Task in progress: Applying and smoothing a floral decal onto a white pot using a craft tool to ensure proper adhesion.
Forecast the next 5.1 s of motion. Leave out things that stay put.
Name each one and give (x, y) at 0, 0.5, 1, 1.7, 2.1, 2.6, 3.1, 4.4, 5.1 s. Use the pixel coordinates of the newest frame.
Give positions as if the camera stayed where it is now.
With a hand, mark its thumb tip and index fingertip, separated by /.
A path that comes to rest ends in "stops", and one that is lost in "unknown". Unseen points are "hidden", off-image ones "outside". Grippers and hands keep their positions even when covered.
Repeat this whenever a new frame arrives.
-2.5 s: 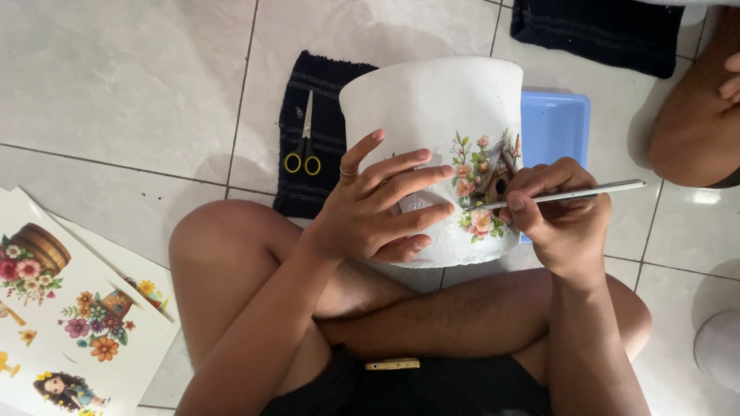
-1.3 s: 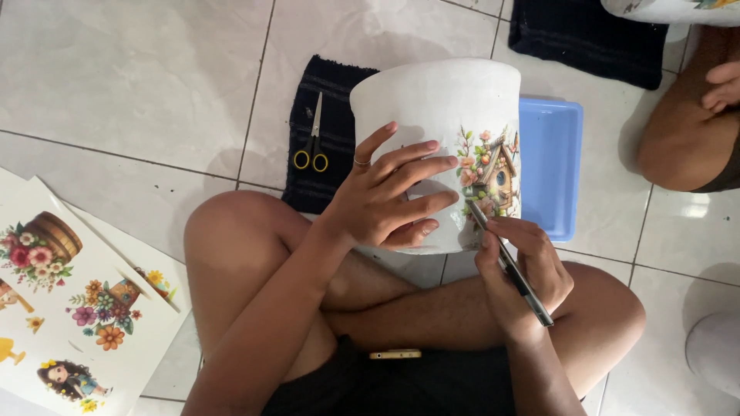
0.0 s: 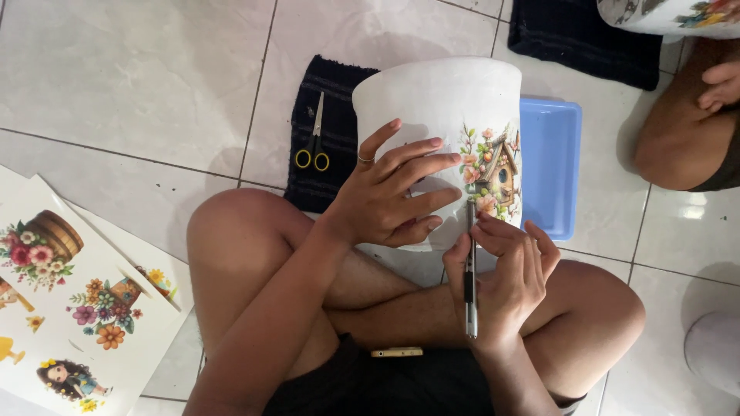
silver craft knife: (472, 268) (491, 268) (494, 269) (553, 206) (546, 207) (543, 206) (545, 207) (512, 269) (477, 275)
right hand: (466, 235)/(479, 236) (474, 240)/(484, 240) (474, 246)/(482, 245) (508, 206)/(518, 202) (503, 209)/(511, 201) (500, 211)/(510, 201) (503, 208)/(515, 201) (481, 236)/(503, 240) (465, 236)/(475, 243)

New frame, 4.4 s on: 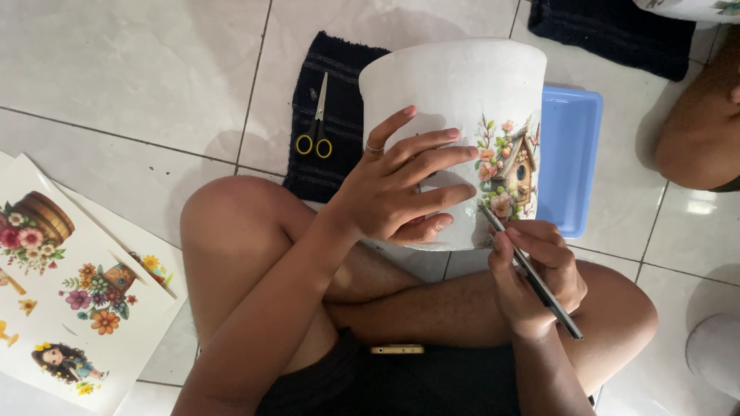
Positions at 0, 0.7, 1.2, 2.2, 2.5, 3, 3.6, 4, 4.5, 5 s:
silver craft knife: (531, 272) (493, 278) (536, 268) (555, 246) (516, 278) (476, 279) (486, 286) (548, 260) stops
right hand: (497, 235)/(522, 240) (481, 235)/(493, 243) (491, 248)/(513, 244) (505, 245)/(521, 231) (483, 242)/(506, 241) (473, 236)/(489, 239) (474, 244)/(491, 243) (510, 244)/(518, 239) stops

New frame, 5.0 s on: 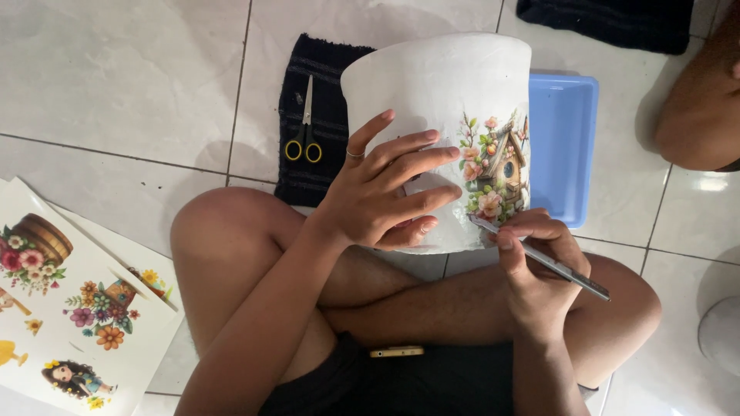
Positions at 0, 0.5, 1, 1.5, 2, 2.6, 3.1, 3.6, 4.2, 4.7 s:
silver craft knife: (540, 258) (553, 239) (527, 273) (520, 277) (520, 282) (547, 258) (550, 251) (548, 249) (534, 272) (495, 290)
right hand: (500, 239)/(512, 236) (510, 231)/(520, 221) (492, 242)/(503, 246) (492, 245)/(505, 253) (491, 248)/(504, 256) (502, 242)/(516, 239) (510, 237)/(520, 237) (510, 240)/(524, 238) (501, 234)/(518, 247) (480, 247)/(495, 260)

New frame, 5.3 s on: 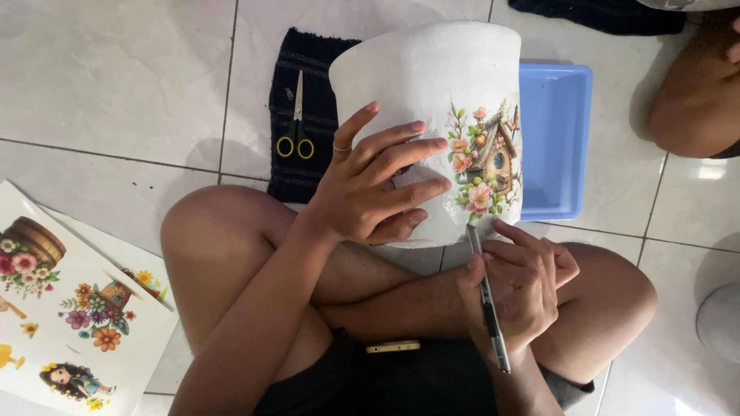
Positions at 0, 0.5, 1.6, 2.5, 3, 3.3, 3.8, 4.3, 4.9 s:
silver craft knife: (488, 298) (499, 289) (477, 287) (519, 267) (498, 259) (492, 266) (487, 254) (504, 244) (481, 249)
left hand: (433, 208)/(446, 187) (429, 209)/(446, 188) (429, 211)/(445, 187) (422, 232)/(444, 207) (428, 241)/(445, 196) (424, 235)/(440, 185) (422, 233)/(438, 180) (420, 230)/(439, 177) (412, 219)/(435, 184)
right hand: (472, 251)/(487, 264) (479, 249)/(499, 258) (457, 240)/(474, 257) (499, 235)/(507, 235) (469, 234)/(484, 226) (458, 240)/(469, 230) (459, 231)/(468, 221) (473, 218)/(476, 216) (445, 221)/(448, 209)

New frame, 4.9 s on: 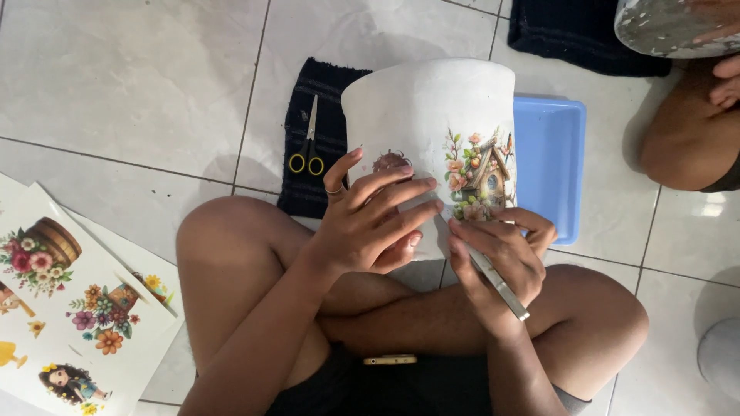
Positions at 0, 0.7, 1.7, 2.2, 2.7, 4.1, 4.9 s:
silver craft knife: (483, 266) (601, 311) (426, 330) (416, 309) (407, 290) (660, 288) (614, 281)
white pot with birdhouse decal: (430, 158) (429, 163) (440, 174) (440, 174) (440, 174) (453, 161) (447, 151)
left hand: (419, 235)/(440, 204) (418, 177)/(436, 158) outside outside outside (536, 56)/(505, 40) (488, 246)/(496, 114)
right hand: (449, 238)/(453, 228) (581, 280)/(576, 273) (415, 332)/(411, 321) unknown

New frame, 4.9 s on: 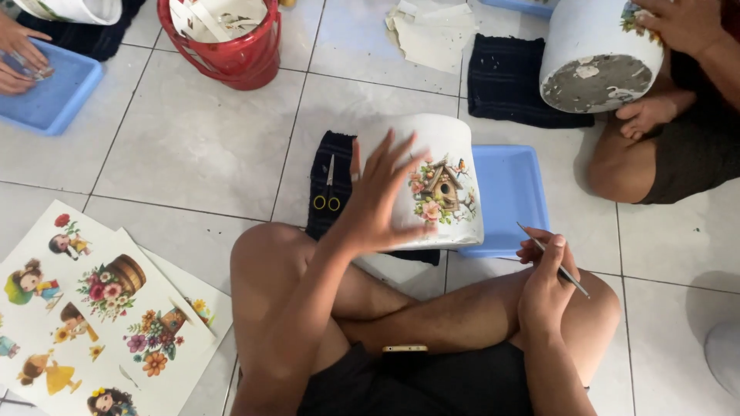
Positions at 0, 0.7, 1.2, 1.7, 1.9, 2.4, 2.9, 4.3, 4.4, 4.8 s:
silver craft knife: (554, 261) (549, 252) (537, 243) (532, 237) (529, 235) (529, 231) (518, 258) (487, 226) stops
white pot with birdhouse decal: (419, 183) (424, 190) (424, 199) (423, 204) (424, 205) (425, 204) (422, 198) (419, 197) stops
left hand: (442, 225)/(431, 145) (437, 243)/(438, 232) (439, 240)/(437, 235) (432, 239)/(437, 232) (435, 241)/(444, 231) (438, 236)/(444, 226) (434, 235)/(426, 234) (426, 236)/(427, 228) stops
right hand: (562, 237)/(531, 229) (566, 234)/(532, 233) (552, 227)/(521, 225) (545, 220)/(517, 223) (543, 217)/(514, 221) (541, 214)/(514, 218) (492, 251)/(500, 247) (460, 226)/(469, 228) stops

